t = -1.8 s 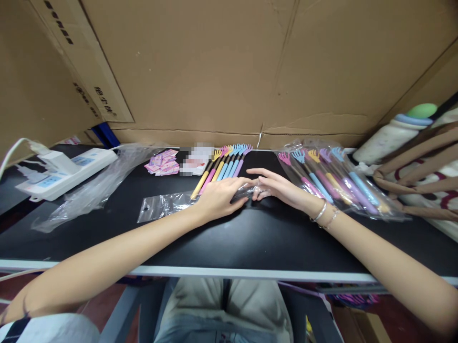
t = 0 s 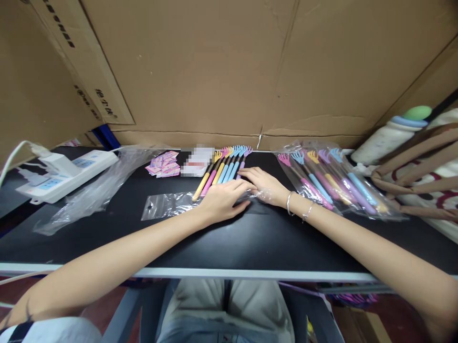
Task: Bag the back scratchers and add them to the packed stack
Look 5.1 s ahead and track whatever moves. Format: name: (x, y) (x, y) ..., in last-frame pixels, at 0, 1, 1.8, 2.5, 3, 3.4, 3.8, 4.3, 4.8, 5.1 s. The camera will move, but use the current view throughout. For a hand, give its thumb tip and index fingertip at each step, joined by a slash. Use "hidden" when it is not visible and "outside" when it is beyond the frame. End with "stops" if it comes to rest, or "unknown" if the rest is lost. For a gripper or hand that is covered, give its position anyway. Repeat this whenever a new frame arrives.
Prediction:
purple back scratcher: (242, 165) (269, 168) (280, 161) (286, 155) (298, 183) (290, 193) (290, 193) (286, 193) stops
right hand: (242, 188)/(236, 175) (267, 170)/(267, 165) (278, 157)/(273, 156) (284, 156)/(278, 161) (292, 181)/(294, 188) (285, 192)/(284, 203) (284, 190)/(283, 202) (279, 189)/(279, 194) (277, 194)/(281, 198) (278, 192)/(281, 198)

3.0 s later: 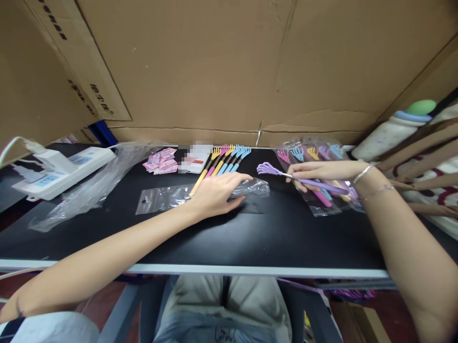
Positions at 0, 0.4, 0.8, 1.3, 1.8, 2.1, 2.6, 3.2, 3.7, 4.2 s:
purple back scratcher: (297, 179) (289, 190) (289, 190) (285, 189) (282, 192) (282, 192) (277, 195) (281, 194) (277, 193) (277, 194)
left hand: (242, 195)/(250, 180) (243, 195)/(251, 179) (242, 196)/(251, 179) (243, 197)/(251, 180) (245, 201)/(253, 184) stops
right hand: (291, 178)/(292, 185) (283, 189)/(282, 200) (282, 187)/(282, 198) (278, 185)/(278, 190) (275, 190)/(279, 194) (276, 189)/(279, 194) (273, 197)/(274, 201) (276, 193)/(276, 199) (268, 195)/(270, 199) (273, 198)/(276, 200)

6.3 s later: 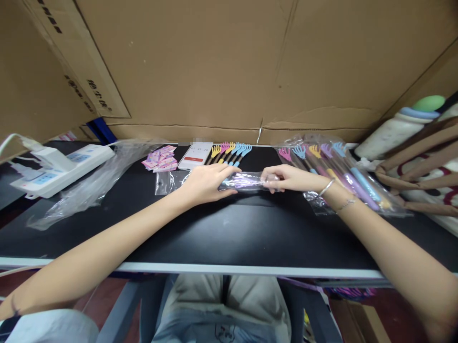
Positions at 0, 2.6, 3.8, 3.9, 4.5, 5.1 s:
purple back scratcher: (258, 182) (255, 185) (253, 183) (250, 183) (237, 187) (230, 187)
right hand: (262, 187)/(264, 187) (302, 230)/(286, 238) (273, 187)/(271, 183) (269, 187)/(269, 184) (265, 190)/(263, 184) (267, 187)/(276, 195)

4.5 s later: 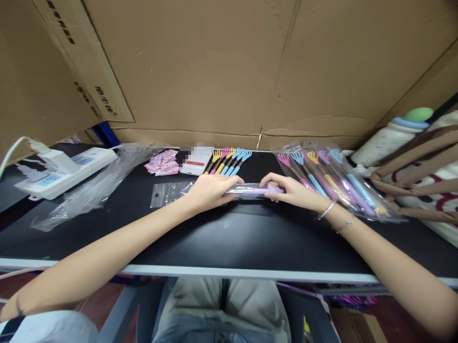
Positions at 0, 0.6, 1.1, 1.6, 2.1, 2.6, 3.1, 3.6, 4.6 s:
clear plastic sleeve bag: (214, 192) (213, 193) (214, 196) (215, 195) (218, 199) (217, 198) (217, 197) (220, 192) (241, 184)
purple back scratcher: (238, 191) (230, 192) (228, 194) (225, 193) (219, 199) (217, 198) (217, 197) (219, 192) (240, 178)
left hand: (237, 195)/(240, 184) (235, 195)/(239, 183) (239, 198)/(241, 189) (238, 198)/(241, 188) (241, 204)/(244, 194) (243, 203)/(244, 192) (247, 204)/(245, 187) (247, 195)/(246, 182) (244, 189)/(244, 187)
right hand: (264, 195)/(262, 189) (267, 192)/(275, 199) (260, 198)/(262, 202) (268, 196)/(266, 202) (263, 203)/(267, 204) (258, 200)/(250, 193) (257, 193)/(250, 187) (262, 191)/(256, 182) (248, 204)/(247, 205)

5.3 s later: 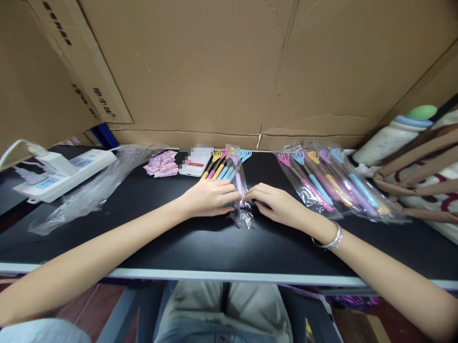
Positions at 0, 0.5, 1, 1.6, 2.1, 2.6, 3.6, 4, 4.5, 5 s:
left hand: (235, 205)/(235, 199) (238, 224)/(236, 219) (235, 207)/(233, 207) (237, 199)/(235, 194) (237, 200)/(232, 192) (232, 200)/(231, 195) (237, 207)/(231, 197) (237, 210)/(233, 196) (237, 210)/(229, 199) (236, 209)/(234, 195)
right hand: (257, 202)/(244, 203) (256, 205)/(244, 205) (253, 219)/(244, 209) (247, 201)/(247, 204) (246, 199)/(250, 198) (246, 199)/(246, 198) (243, 203)/(245, 199) stops

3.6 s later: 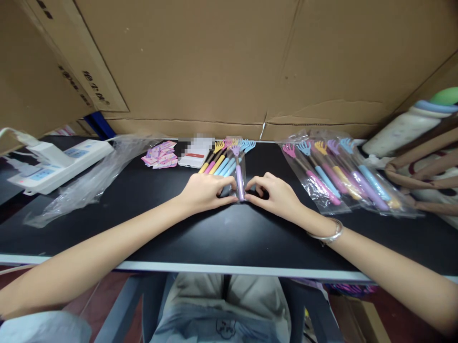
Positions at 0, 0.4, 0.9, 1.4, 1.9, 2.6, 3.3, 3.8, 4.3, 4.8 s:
left hand: (239, 199)/(233, 189) (239, 203)/(235, 188) (239, 203)/(230, 191) (238, 202)/(236, 187) (238, 202)/(232, 191) (239, 202)/(233, 190) (238, 199)/(235, 187) (234, 200)/(234, 190) (230, 200)/(233, 193) (238, 204)/(233, 189)
right hand: (245, 196)/(248, 191) (245, 198)/(246, 192) (246, 197)/(248, 195) (247, 195)/(249, 195) (248, 195)/(249, 194) (246, 195)/(245, 188) (245, 197)/(244, 192) (244, 201)/(246, 194) (254, 197)/(251, 199) (253, 194)/(254, 201)

